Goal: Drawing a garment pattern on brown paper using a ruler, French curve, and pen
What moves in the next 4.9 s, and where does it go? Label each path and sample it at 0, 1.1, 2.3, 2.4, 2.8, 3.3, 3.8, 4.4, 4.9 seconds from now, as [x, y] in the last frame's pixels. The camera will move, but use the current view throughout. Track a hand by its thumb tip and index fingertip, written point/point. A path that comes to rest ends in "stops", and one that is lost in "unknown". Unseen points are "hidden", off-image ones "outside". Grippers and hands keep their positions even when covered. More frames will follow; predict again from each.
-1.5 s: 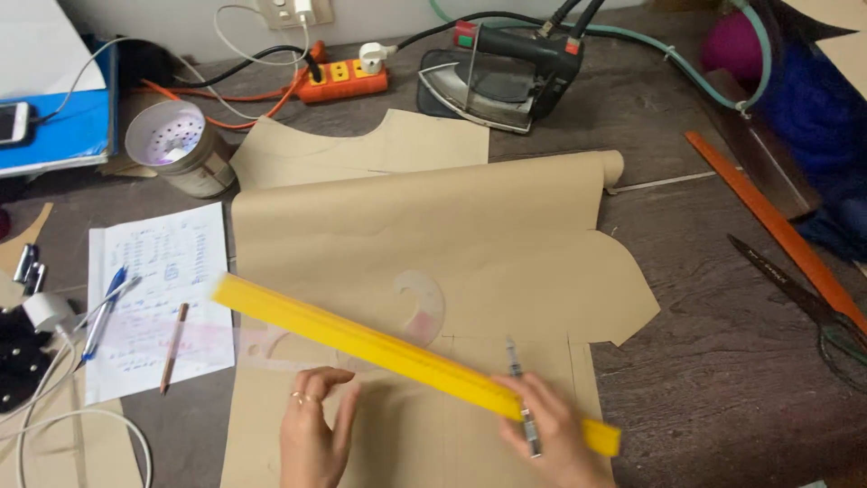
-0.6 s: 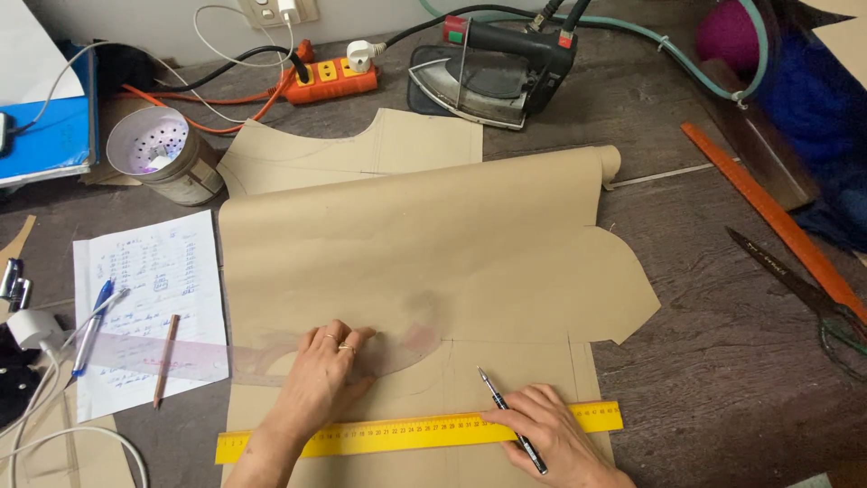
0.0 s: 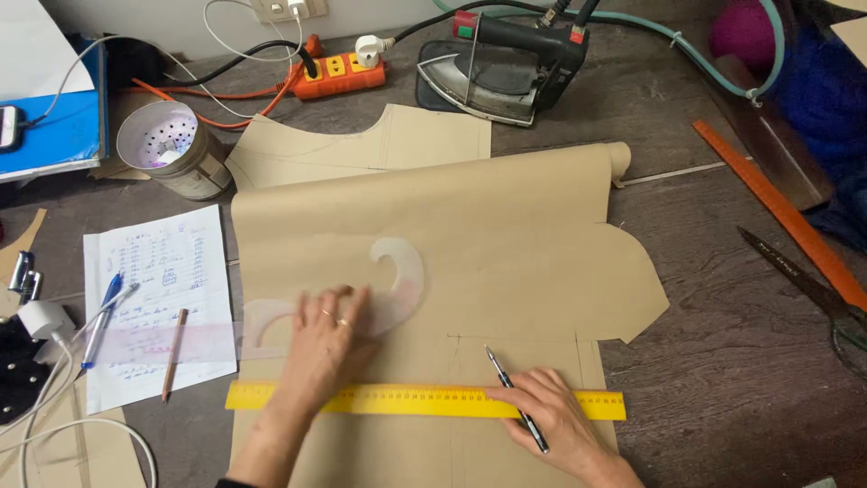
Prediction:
yellow straight ruler: [425, 400] [289, 349] stops
black pen: [518, 400] [543, 332] [536, 323] [539, 324] [530, 326] [514, 327] [506, 326] stops
left hand: [376, 348]/[368, 294] [362, 368]/[370, 334] stops
right hand: [505, 414]/[489, 391] [526, 327]/[511, 320] [519, 321]/[510, 324] [522, 321]/[514, 324] [513, 324]/[505, 328] [494, 326]/[490, 331] [486, 324]/[484, 332] stops

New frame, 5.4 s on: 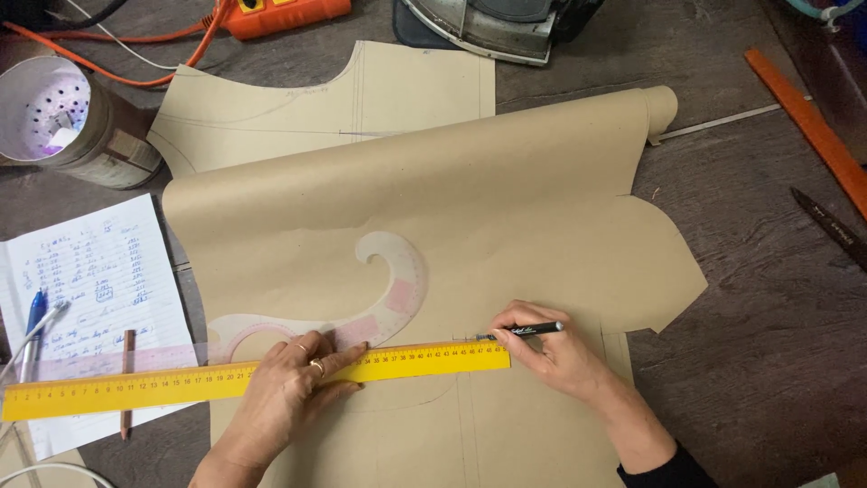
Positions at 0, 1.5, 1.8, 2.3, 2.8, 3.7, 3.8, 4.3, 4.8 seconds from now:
yellow straight ruler: [260, 378] [286, 475] outside outside stops
translucent pink French curve: [225, 348] [225, 348] [225, 348] [225, 348] [235, 341] [250, 368] [248, 371] [239, 377] [242, 366]
black pen: [523, 331] [510, 416] outside outside [490, 483] [482, 348] [480, 348] [473, 344] [482, 348]
left hand: [354, 384]/[362, 346] [379, 468]/[377, 424] outside/[388, 475] outside [248, 413]/[259, 367] [270, 406]/[278, 399] [267, 409]/[277, 401] [264, 442]/[262, 405] [271, 433]/[262, 386]
right hand: [499, 332]/[495, 339] [499, 427]/[476, 406] outside outside outside/[457, 483] [474, 351]/[446, 337] [473, 350]/[445, 339] [468, 347]/[444, 340] [477, 347]/[453, 346]

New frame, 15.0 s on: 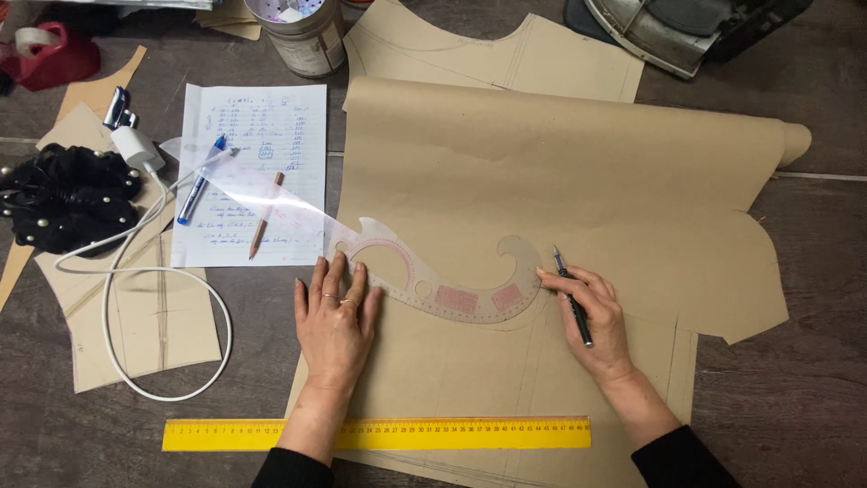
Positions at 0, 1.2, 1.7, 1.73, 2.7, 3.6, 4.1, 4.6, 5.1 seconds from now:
black pen: [573, 297] [570, 303] [593, 307] [597, 312] [573, 339] [479, 371] [453, 371] [480, 368] [574, 324]
left hand: [377, 291]/[364, 266] [430, 306]/[488, 303] [435, 303]/[499, 304] [435, 303]/[499, 303] [427, 294]/[500, 298] [434, 296]/[499, 297] [434, 303]/[502, 297] [436, 303]/[500, 298] [436, 304]/[500, 304]
right hand: [563, 292]/[543, 284] [562, 299]/[541, 289] [577, 300]/[561, 284] [581, 304]/[565, 286] [558, 330]/[551, 310] [468, 363]/[471, 348] [447, 357]/[439, 347] [461, 360]/[456, 345] [550, 319]/[540, 317]

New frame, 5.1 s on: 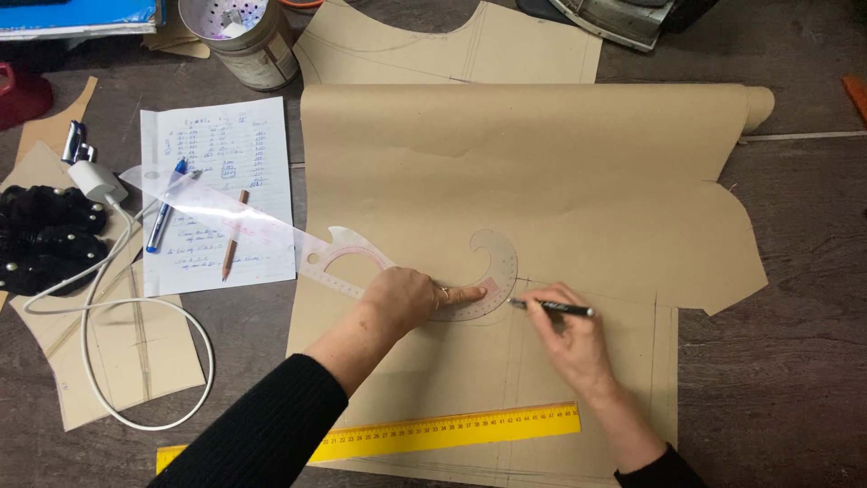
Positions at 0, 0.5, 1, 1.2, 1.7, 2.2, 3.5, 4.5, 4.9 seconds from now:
translucent pink French curve: [322, 256] [322, 255] [313, 272] [310, 287] [301, 329] [291, 346] [291, 345] [293, 349] [300, 332]
black pen: [553, 306] [569, 283] [583, 285] [583, 285] [583, 286] [582, 285] [583, 287] [572, 287] [567, 283]
left hand: [417, 301]/[482, 294] [413, 302]/[482, 293] [387, 328]/[387, 296] [394, 366]/[387, 347] [410, 369]/[392, 368] [379, 400]/[363, 404] [378, 402]/[365, 404] [393, 403]/[377, 407] [417, 404]/[404, 391]
right hand: [529, 305]/[519, 303] [547, 275]/[537, 266] [572, 278]/[556, 265] [568, 283]/[556, 267] [569, 281]/[555, 269] [568, 280]/[553, 268] [568, 281]/[554, 269] [566, 285]/[561, 268] [572, 286]/[560, 264]

